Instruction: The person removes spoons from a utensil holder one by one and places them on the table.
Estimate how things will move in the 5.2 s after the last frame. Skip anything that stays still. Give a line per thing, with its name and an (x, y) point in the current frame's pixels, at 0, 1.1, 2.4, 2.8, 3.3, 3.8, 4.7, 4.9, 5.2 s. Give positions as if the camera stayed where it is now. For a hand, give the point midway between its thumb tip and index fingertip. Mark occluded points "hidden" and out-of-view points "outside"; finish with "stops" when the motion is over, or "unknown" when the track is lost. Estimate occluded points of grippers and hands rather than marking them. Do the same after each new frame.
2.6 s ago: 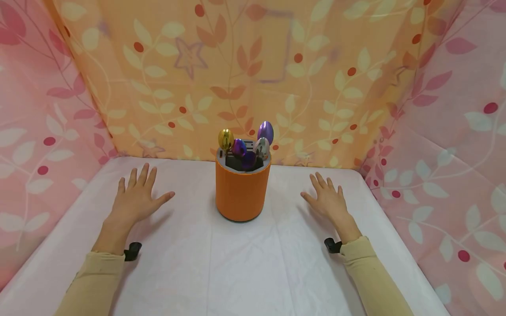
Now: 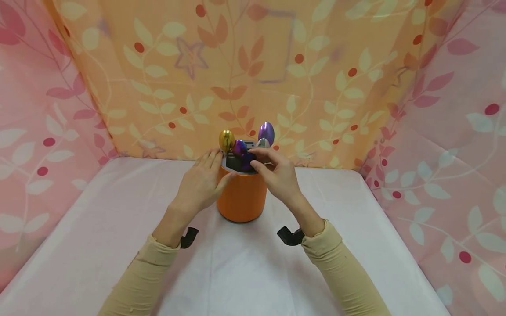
dark purple long-handled spoon: (247, 162) (287, 148) (280, 197) (276, 201) (273, 207) (272, 213) stops
right hand: (250, 157) (315, 133) (290, 172) (283, 173) (277, 179) (275, 185) (277, 189) (279, 188) (284, 179)

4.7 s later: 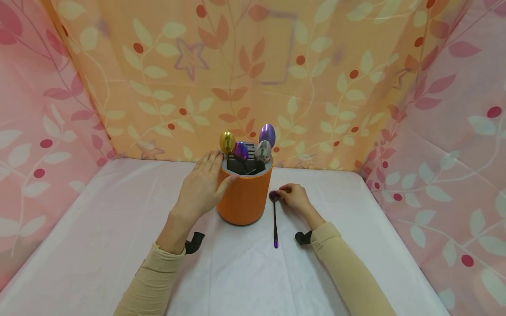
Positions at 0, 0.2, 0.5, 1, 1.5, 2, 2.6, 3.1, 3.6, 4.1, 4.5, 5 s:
pink-handled spoon: hidden hidden hidden hidden hidden hidden hidden (243, 167) (243, 166) (250, 164) (252, 164) (258, 161)
right hand: (278, 191) (280, 190) (285, 181) (284, 158) (266, 161) (252, 171) (246, 168) (243, 166) (246, 163) (254, 158) (265, 154) (284, 150)

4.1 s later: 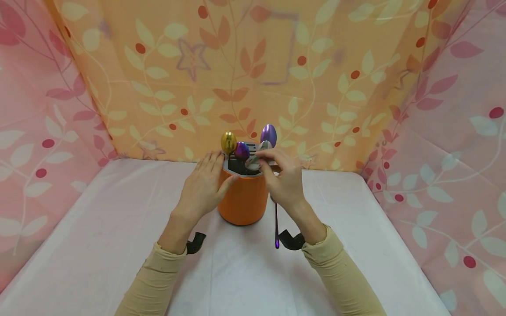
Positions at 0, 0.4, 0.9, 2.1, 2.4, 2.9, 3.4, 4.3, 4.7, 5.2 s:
pink-handled spoon: (251, 164) (254, 164) (262, 162) (317, 154) (318, 166) (306, 189) (299, 206) (292, 213) stops
right hand: (255, 158) (266, 154) (285, 150) (353, 141) (347, 146) (320, 163) (303, 178) (292, 189) stops

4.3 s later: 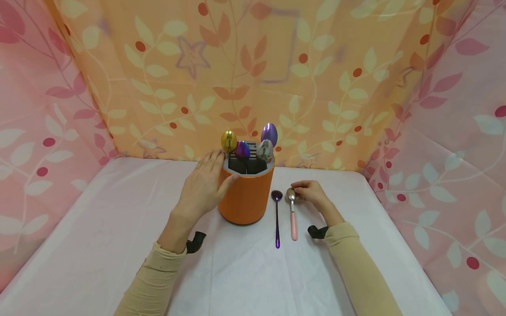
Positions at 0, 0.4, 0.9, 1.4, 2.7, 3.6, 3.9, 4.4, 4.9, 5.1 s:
right hand: (293, 189) (292, 191) (291, 191) (295, 189) (277, 153) (266, 150) (263, 153) (261, 156) (268, 153) (272, 151)

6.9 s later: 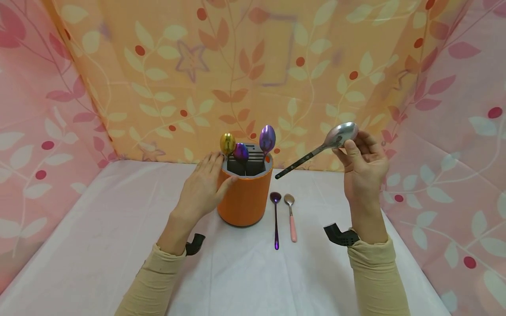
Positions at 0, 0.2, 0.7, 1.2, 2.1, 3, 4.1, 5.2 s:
black-handled silver spoon: (318, 150) (316, 162) (310, 190) (308, 207) (307, 217) stops
right hand: (350, 135) (341, 143) (322, 164) (314, 176) (307, 187) (309, 193) (302, 159) (271, 139)

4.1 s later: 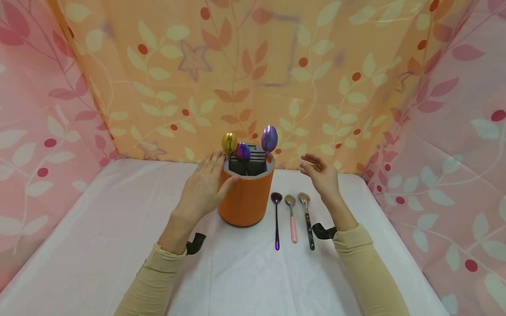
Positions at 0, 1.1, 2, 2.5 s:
light purple spoon with ornate handle: (269, 140) (269, 141) (273, 140) (288, 137)
right hand: (304, 160) (273, 139) (279, 135) (300, 126)

